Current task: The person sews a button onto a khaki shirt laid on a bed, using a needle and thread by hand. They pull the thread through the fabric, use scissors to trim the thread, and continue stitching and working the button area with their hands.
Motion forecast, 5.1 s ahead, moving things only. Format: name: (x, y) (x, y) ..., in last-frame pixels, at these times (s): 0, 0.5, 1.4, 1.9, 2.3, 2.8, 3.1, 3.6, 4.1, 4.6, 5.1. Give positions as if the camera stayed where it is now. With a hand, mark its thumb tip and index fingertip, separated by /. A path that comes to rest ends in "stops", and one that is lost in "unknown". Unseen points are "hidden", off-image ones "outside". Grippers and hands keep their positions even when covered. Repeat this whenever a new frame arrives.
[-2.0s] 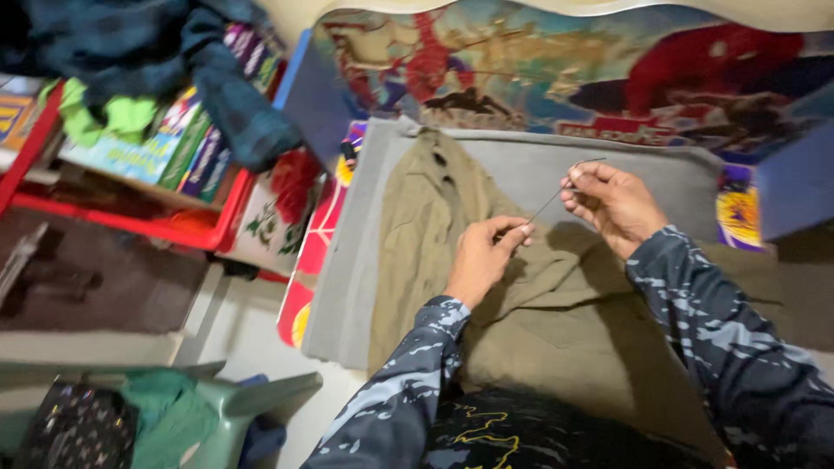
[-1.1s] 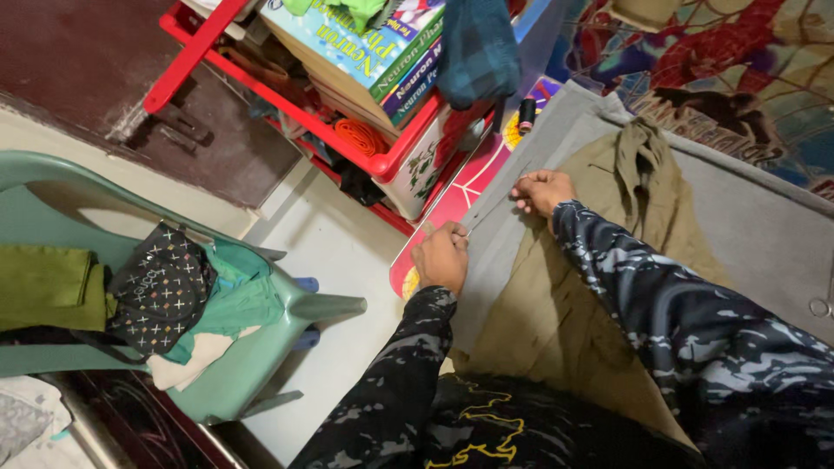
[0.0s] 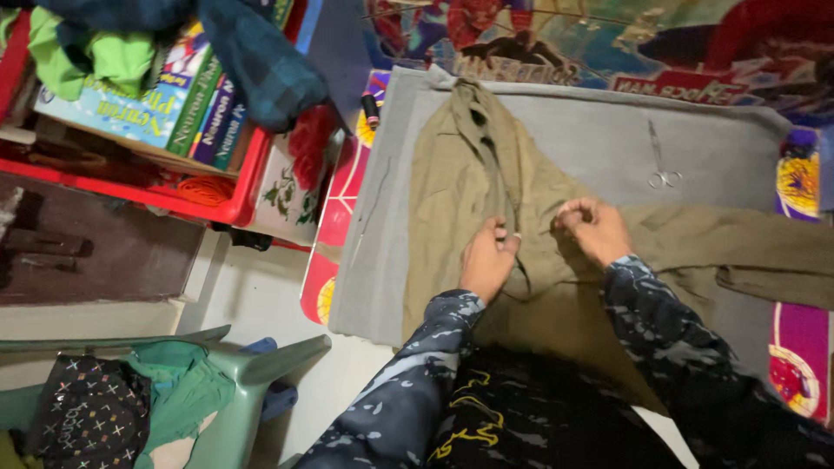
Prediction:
khaki shirt: (534, 254) (515, 247) (518, 254) (534, 250) (518, 243) (533, 246) (534, 250) (531, 251) (524, 242) (521, 247) (516, 251)
left hand: (516, 234)/(503, 218) (503, 207)/(495, 201) (525, 198)/(522, 179) (559, 173)/(554, 171) (523, 138)/(525, 138) (528, 155)/(522, 136) (533, 170)/(515, 155) (516, 186)/(522, 172) (526, 162)/(528, 171) (523, 170)/(525, 162) (513, 189)/(513, 171)
right hand: (556, 206)/(551, 210) (550, 232)/(549, 221) (545, 239)/(571, 194) (595, 139)/(594, 130) (565, 203)/(591, 185) (603, 199)/(621, 179) (608, 222)/(625, 202) (624, 212)/(624, 206) (563, 183)/(566, 172) (587, 199)/(586, 182) (529, 241)/(537, 195)

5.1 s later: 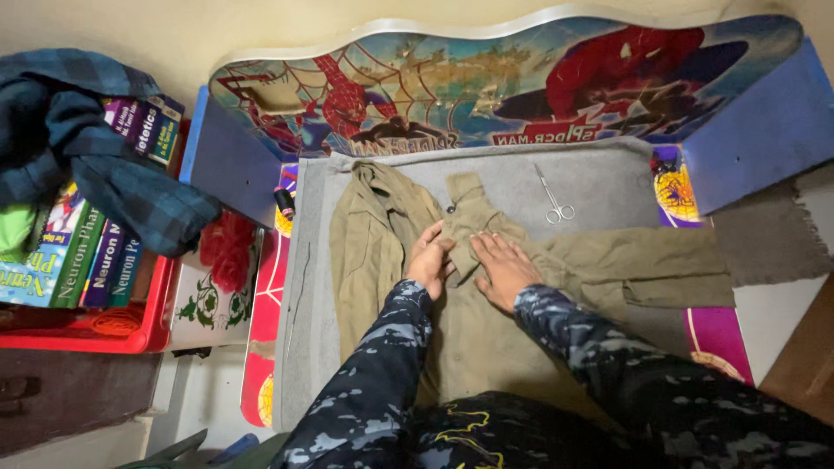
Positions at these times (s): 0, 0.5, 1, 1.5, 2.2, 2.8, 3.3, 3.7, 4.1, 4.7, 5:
khaki shirt: (476, 289) (481, 290) (483, 284) (472, 291) (468, 295) (455, 291) (457, 287) (469, 295) (484, 298) (463, 299) (461, 300)
left hand: (450, 236)/(448, 218) (469, 263)/(455, 248) (468, 276)/(465, 263) (442, 222)/(451, 230) (465, 226)/(468, 233) (445, 211)/(446, 212) (446, 234)/(430, 206) (444, 215)/(433, 211) (498, 241)/(500, 239) (504, 263)/(506, 264) (502, 267)/(506, 267)
right hand: (477, 281)/(474, 237) (531, 239)/(528, 221) (547, 252)/(552, 234) (456, 265)/(453, 234) (478, 300)/(472, 275) (469, 299)/(459, 254) (460, 299)/(456, 255) (489, 292)/(497, 283) (540, 263)/(546, 260) (644, 165)/(642, 151) (645, 155)/(649, 146)

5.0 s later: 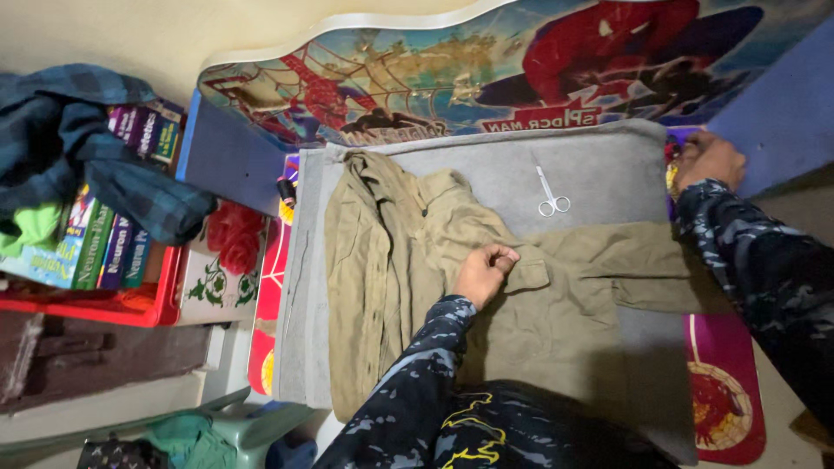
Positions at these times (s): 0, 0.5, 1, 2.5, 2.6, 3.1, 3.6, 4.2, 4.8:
khaki shirt: (469, 287) (470, 284) (475, 278) (474, 274) (472, 274) (483, 274) stops
left hand: (513, 254)/(518, 255) (512, 263)/(518, 259) (457, 232)/(459, 227) (444, 225)/(450, 221) (455, 221)/(460, 220) (486, 230)/(480, 199) (483, 219)/(485, 193) (483, 207)/(481, 203) (452, 198)/(459, 205)
right hand: (682, 133)/(689, 122) (682, 138)/(693, 133) (656, 158)/(676, 150) (466, 195)/(470, 191) (475, 204)/(479, 201) (501, 214)/(500, 205) (488, 213)/(487, 212) (505, 212)/(498, 210) (504, 210)/(499, 213)

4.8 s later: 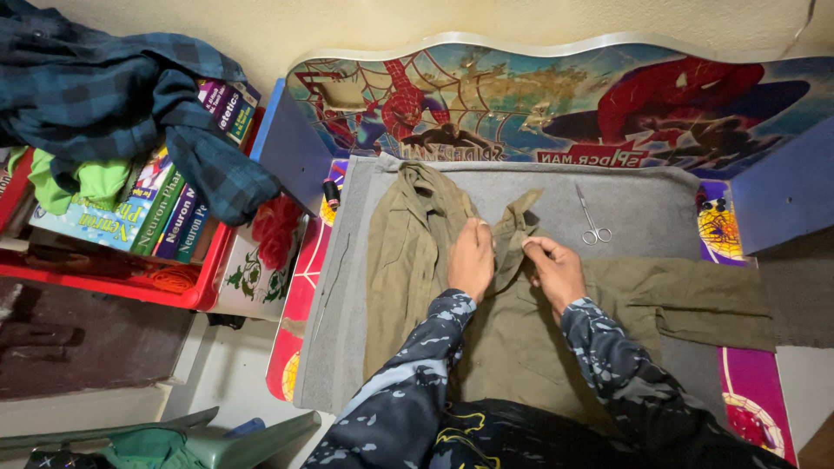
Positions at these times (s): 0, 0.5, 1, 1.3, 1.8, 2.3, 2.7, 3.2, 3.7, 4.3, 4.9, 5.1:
small dark button: hidden hidden hidden hidden hidden hidden (507, 250) (497, 237) (493, 240) (495, 239) (494, 248) (492, 253)
left hand: (482, 224)/(485, 232) (499, 238)/(490, 241) (486, 234)/(491, 238) (478, 236)/(481, 236) (483, 228)/(487, 228) (490, 232)/(485, 228) (483, 242)/(482, 239) (492, 247)/(489, 237) (490, 242)/(486, 240) (492, 244)/(487, 238) (492, 254)/(488, 251) (490, 256)/(489, 256)
right hand: (526, 242)/(519, 245) (517, 243)/(511, 245) (508, 256)/(503, 247) (530, 264)/(524, 248) (501, 259)/(500, 250) (485, 269)/(483, 258) (512, 252)/(514, 246) (505, 242)/(507, 234) (503, 246)/(503, 238) (504, 239)/(501, 241) (502, 252)/(499, 250) (498, 253)/(496, 253)

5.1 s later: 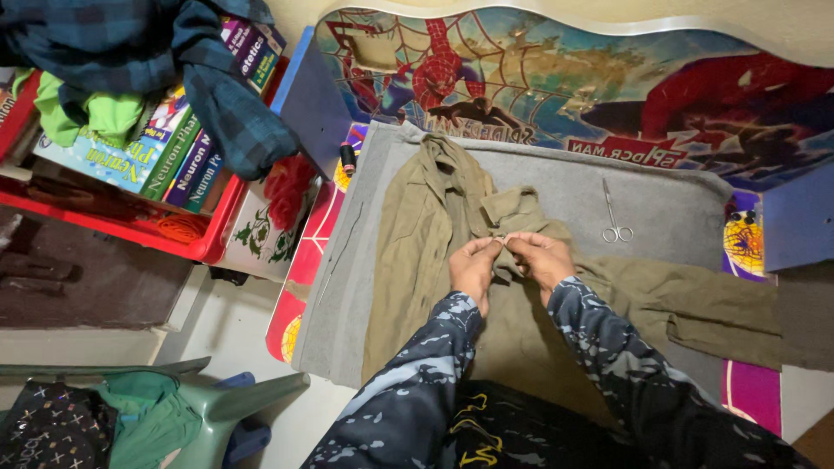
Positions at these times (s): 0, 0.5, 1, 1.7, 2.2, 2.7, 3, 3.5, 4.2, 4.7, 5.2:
khaki shirt: (502, 287) (501, 285) (502, 286) (496, 257) (495, 248) (503, 286) (499, 291) stops
needle with black thread: (339, 254) (339, 254) (339, 254) (339, 254) (350, 239) (457, 250) (521, 257) (516, 259) (509, 263) (505, 258) (504, 257)
small dark button: (502, 238) (503, 231) (500, 233) hidden hidden hidden (495, 248) (485, 247) stops
left hand: (499, 242)/(497, 241) (501, 235)/(503, 235) (498, 236)/(499, 235) (490, 263)/(487, 272) (488, 262)/(485, 266) (500, 244)/(499, 240) (496, 250)/(494, 245) (488, 254)/(479, 244) (493, 253)/(486, 242) stops
right hand: (508, 240)/(505, 239) (521, 230)/(515, 232) (510, 232)/(506, 233) (355, 272)/(347, 269) (347, 288)/(343, 284) (511, 177)/(503, 174) (536, 253)/(530, 254) (624, 268)/(623, 266) (518, 262)/(516, 260) (514, 255)/(514, 256) (514, 255)/(515, 255)

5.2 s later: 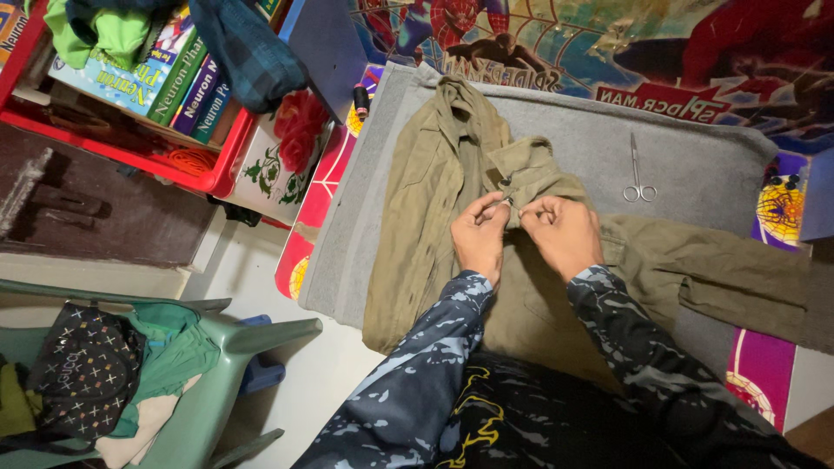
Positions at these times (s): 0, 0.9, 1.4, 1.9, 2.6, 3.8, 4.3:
needle with black thread: (515, 210) (518, 205) hidden hidden (535, 201) (562, 145) (593, 161)
small dark button: (504, 202) (512, 200) hidden hidden hidden (541, 228) (540, 208)
left hand: (504, 206)/(501, 195) (511, 202)/(508, 192) (510, 201)/(507, 189) (519, 207)/(518, 196) (529, 225)/(532, 209) (539, 234)/(540, 226) (537, 216)/(540, 206)
right hand: (528, 214)/(529, 215) (527, 205)/(532, 206) (531, 211)/(527, 212) (532, 214)/(530, 215) (539, 193)/(540, 192) (572, 107)/(567, 109) (644, 88)/(639, 92)

